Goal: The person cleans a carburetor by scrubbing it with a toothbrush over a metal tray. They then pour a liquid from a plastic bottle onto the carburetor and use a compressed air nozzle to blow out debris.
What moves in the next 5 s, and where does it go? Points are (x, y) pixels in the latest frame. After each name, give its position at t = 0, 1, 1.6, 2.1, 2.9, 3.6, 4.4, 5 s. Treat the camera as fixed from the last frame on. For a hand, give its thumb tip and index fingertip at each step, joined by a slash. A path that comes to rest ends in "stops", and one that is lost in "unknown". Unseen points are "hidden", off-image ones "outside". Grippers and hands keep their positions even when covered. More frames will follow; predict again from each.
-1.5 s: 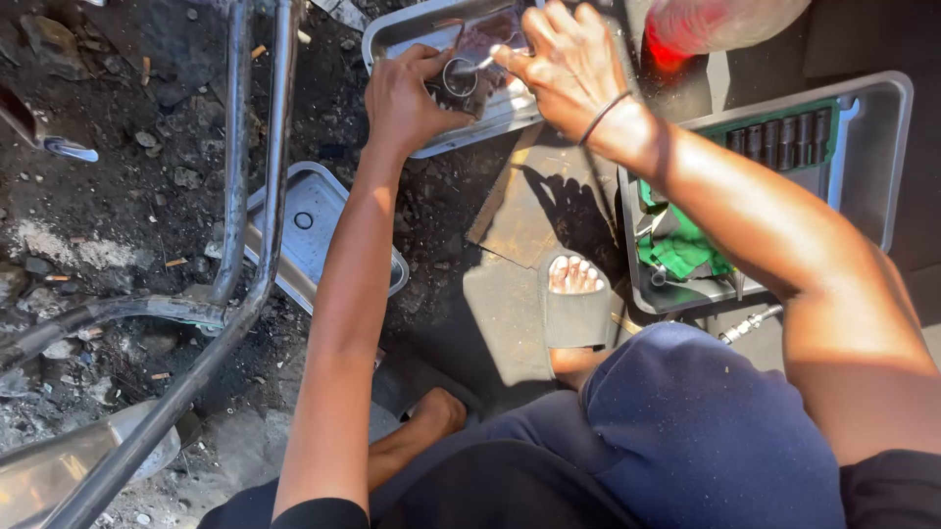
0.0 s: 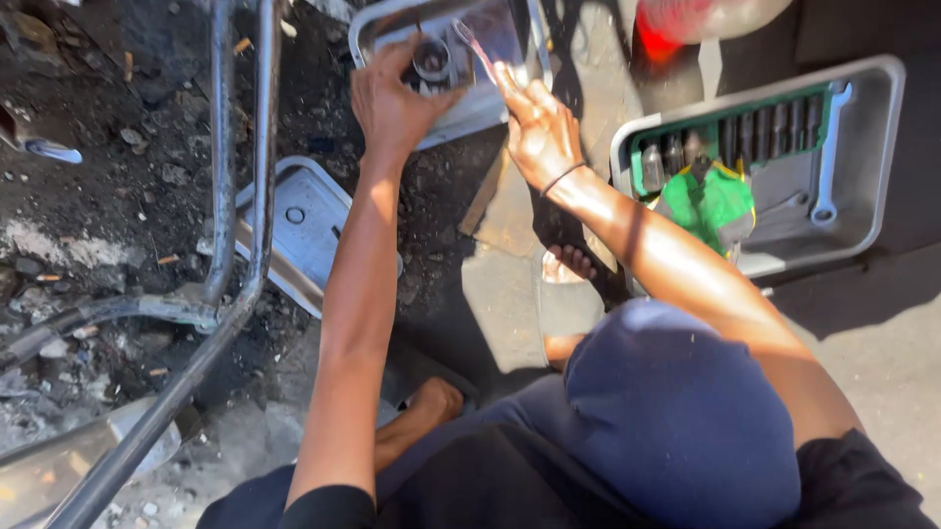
carburetor with hose and fuel filter: (437, 66) (420, 46) (407, 65) (414, 71) (413, 73) (470, 70) (423, 39) (417, 69)
pink and white toothbrush: (484, 59) (475, 76) (491, 54) (465, 94) (468, 95) (561, 46) (485, 5) (494, 10)
left hand: (465, 82)/(421, 33) (449, 76)/(398, 25) (430, 89)/(391, 43) (419, 84)/(399, 63) (411, 102)/(387, 66) (479, 92)/(460, 48) (432, 67)/(414, 31) (427, 97)/(402, 55)
right hand: (520, 116)/(499, 63) (516, 121)/(487, 75) (525, 92)/(508, 51) (501, 131)/(474, 103) (517, 112)/(496, 89) (568, 76)/(565, 37) (516, 23)/(484, 4) (519, 33)/(508, 16)

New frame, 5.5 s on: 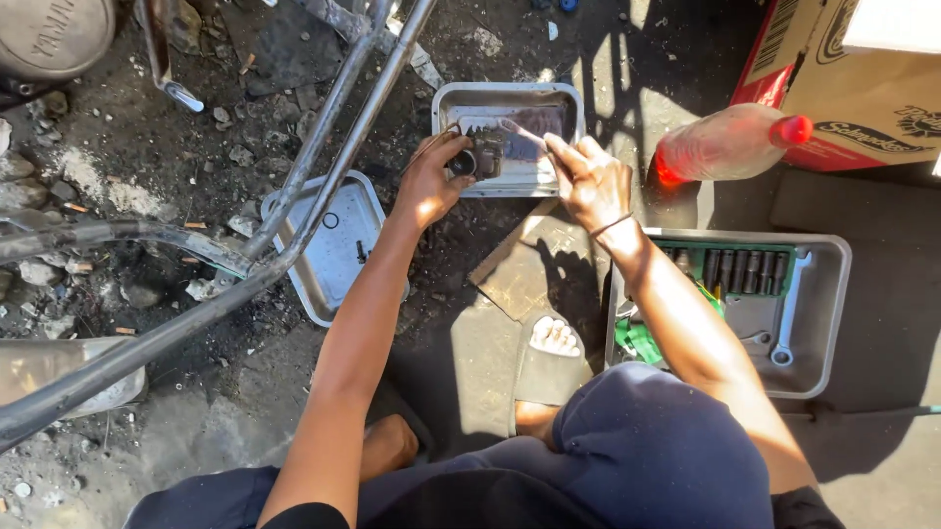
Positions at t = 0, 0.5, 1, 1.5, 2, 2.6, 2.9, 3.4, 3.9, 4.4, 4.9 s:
carburetor with hose and fuel filter: (475, 159) (467, 156) (463, 152) (471, 156) (470, 150) (487, 160) (486, 153) (489, 151) (506, 134) (481, 147) (488, 169)
pink and white toothbrush: (534, 140) (517, 159) (503, 161) (562, 133) (501, 160) (508, 183) (545, 166) (525, 158) (543, 147) (548, 133) (523, 143)
left hand: (472, 184)/(470, 148) (470, 175)/(462, 137) (454, 171)/(455, 141) (460, 176)/(468, 156) (469, 174)/(460, 140) (484, 181)/(474, 127) (475, 172)/(480, 132) (494, 168)/(473, 119) (539, 151)/(483, 123) (490, 178)/(476, 122) (481, 189)/(490, 138)
right hand: (547, 172)/(534, 151) (537, 168)/(528, 156) (527, 180)/(518, 164) (569, 155)/(564, 136) (526, 176)/(519, 165) (520, 199)/(522, 167) (554, 191)/(557, 175) (538, 173)/(536, 165) (553, 164)/(555, 161) (570, 156)/(564, 132) (537, 156)/(525, 138)

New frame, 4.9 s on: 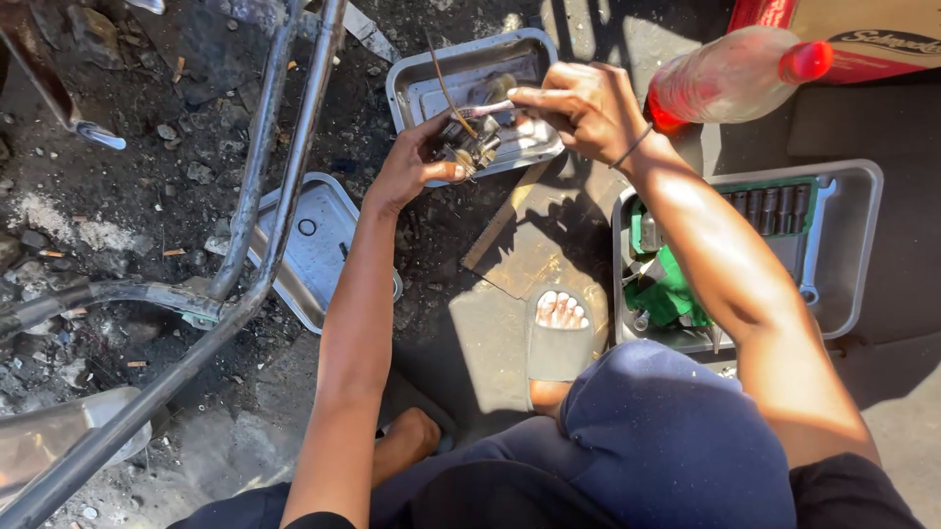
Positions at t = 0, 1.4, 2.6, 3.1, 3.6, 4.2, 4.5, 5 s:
carburetor with hose and fuel filter: (466, 143) (447, 127) (474, 118) (462, 127) (471, 124) (440, 101) (444, 105) (460, 133)
pink and white toothbrush: (500, 107) (507, 111) (514, 136) (525, 132) (506, 155) (528, 105) (488, 111) (515, 111)
left hand: (462, 167)/(464, 106) (457, 162)/(448, 101) (445, 98)/(459, 100) (442, 108)/(443, 96) (473, 103)/(461, 95) (445, 106)/(425, 78) (449, 112)/(432, 78) (452, 121)/(451, 96)
right hand: (518, 120)/(501, 102) (536, 126)/(524, 103) (532, 169)/(524, 144) (542, 160)/(536, 145) (523, 168)/(512, 157) (547, 122)/(543, 115) (518, 146)/(502, 123) (528, 144)/(515, 120)

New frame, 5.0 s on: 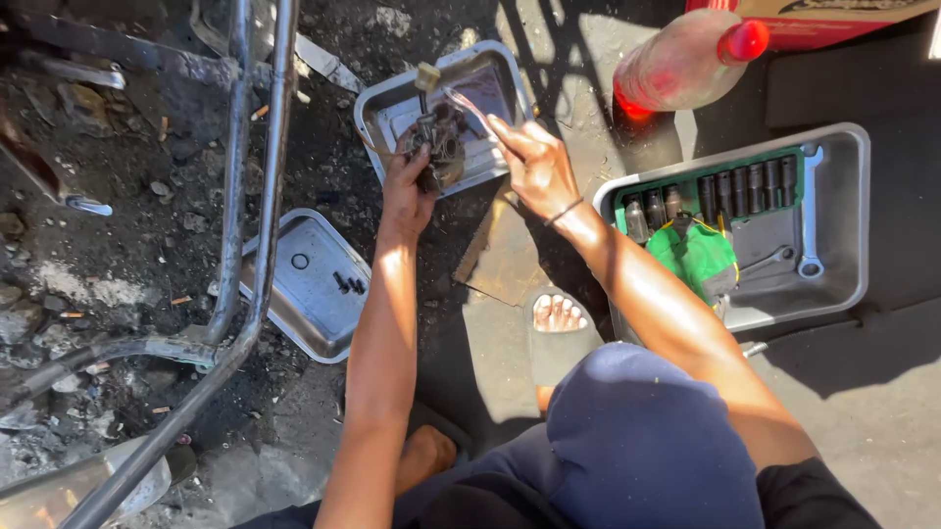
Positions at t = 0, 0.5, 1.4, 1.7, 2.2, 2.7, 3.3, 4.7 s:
carburetor with hose and fuel filter: (434, 145) (424, 128) (431, 121) (426, 114) (417, 120) (429, 124) (420, 150) (414, 148)
pink and white toothbrush: (479, 118) (466, 121) (480, 126) (468, 130) (494, 135) (485, 107) (456, 151) (471, 150)
left hand: (424, 135)/(421, 110) (402, 134)/(417, 124) (396, 104)/(406, 97) (395, 102)/(409, 94) (380, 100)/(417, 83) (403, 99)/(414, 98) (391, 128)/(406, 120) (379, 129)/(419, 105)
right hand: (497, 148)/(480, 126) (489, 156)/(474, 137) (494, 159)/(481, 128) (496, 168)/(485, 141) (506, 152)/(495, 127) (502, 152)/(488, 123) (491, 169)/(478, 152) (501, 160)/(486, 139)

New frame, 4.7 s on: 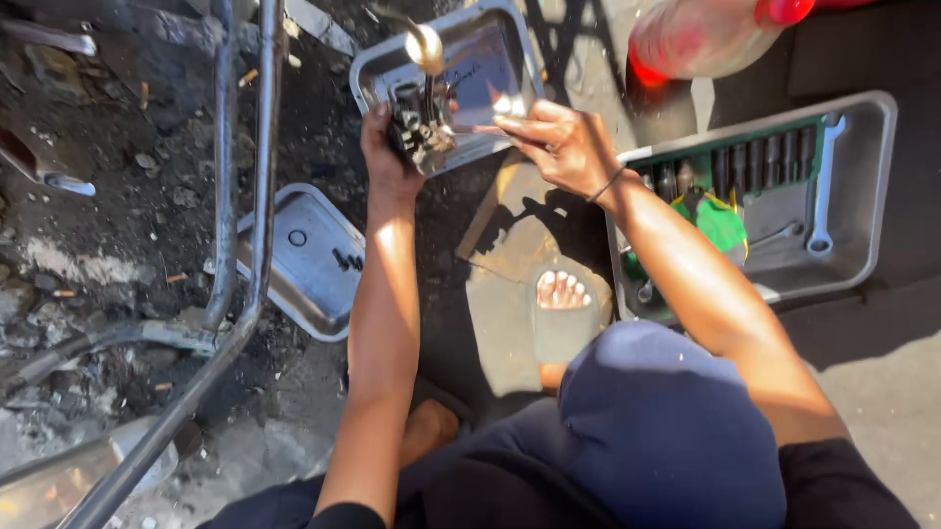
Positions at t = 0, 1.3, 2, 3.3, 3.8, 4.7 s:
carburetor with hose and fuel filter: (421, 126) (420, 117) (404, 115) (425, 129) (398, 133) (442, 127)
pink and white toothbrush: (482, 129) (482, 129) (483, 106) (479, 144) (492, 116) (482, 126)
left hand: (385, 106)/(426, 81) (385, 99)/(403, 86) (368, 91)/(393, 77) (399, 104)/(413, 100) (361, 99)/(397, 98) (406, 110)/(419, 105)
right hand: (513, 141)/(498, 119) (510, 147)/(497, 126) (512, 128)/(495, 110) (515, 156)/(500, 141) (526, 141)/(511, 125) (498, 158)/(486, 141)

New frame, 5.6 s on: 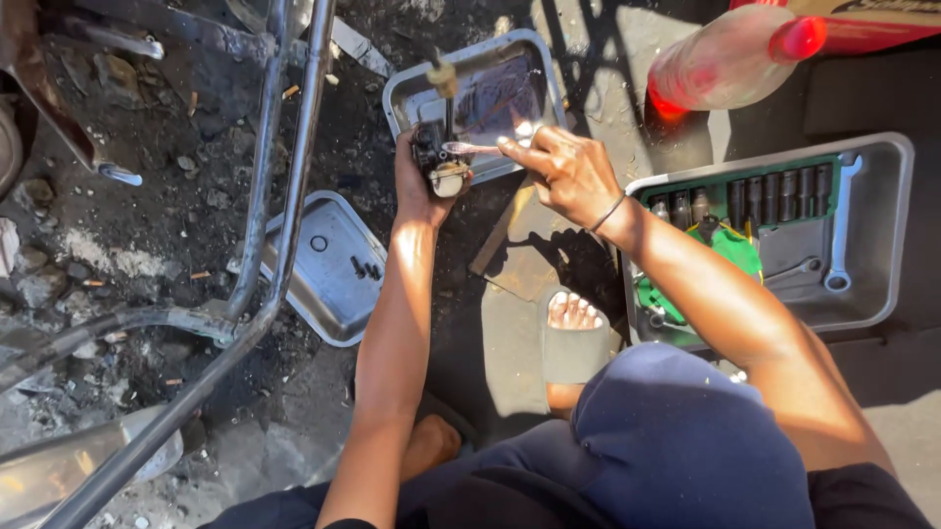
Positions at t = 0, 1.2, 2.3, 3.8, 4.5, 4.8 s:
carburetor with hose and fuel filter: (443, 160) (469, 162) (433, 150) (445, 128) (429, 138) (425, 144)
pink and white toothbrush: (482, 148) (497, 76) (506, 150) (485, 113) (526, 106) (483, 129)
left hand: (424, 120)/(452, 129) (441, 127)/(461, 126) (402, 127)/(449, 118) (391, 103)/(457, 103) (375, 113)/(436, 121) (391, 128)/(426, 135)
right hand: (531, 159)/(504, 140) (474, 130)/(480, 129) (537, 163)/(522, 152) (529, 158)/(511, 120) (547, 131)/(541, 116) (519, 166)/(501, 148)

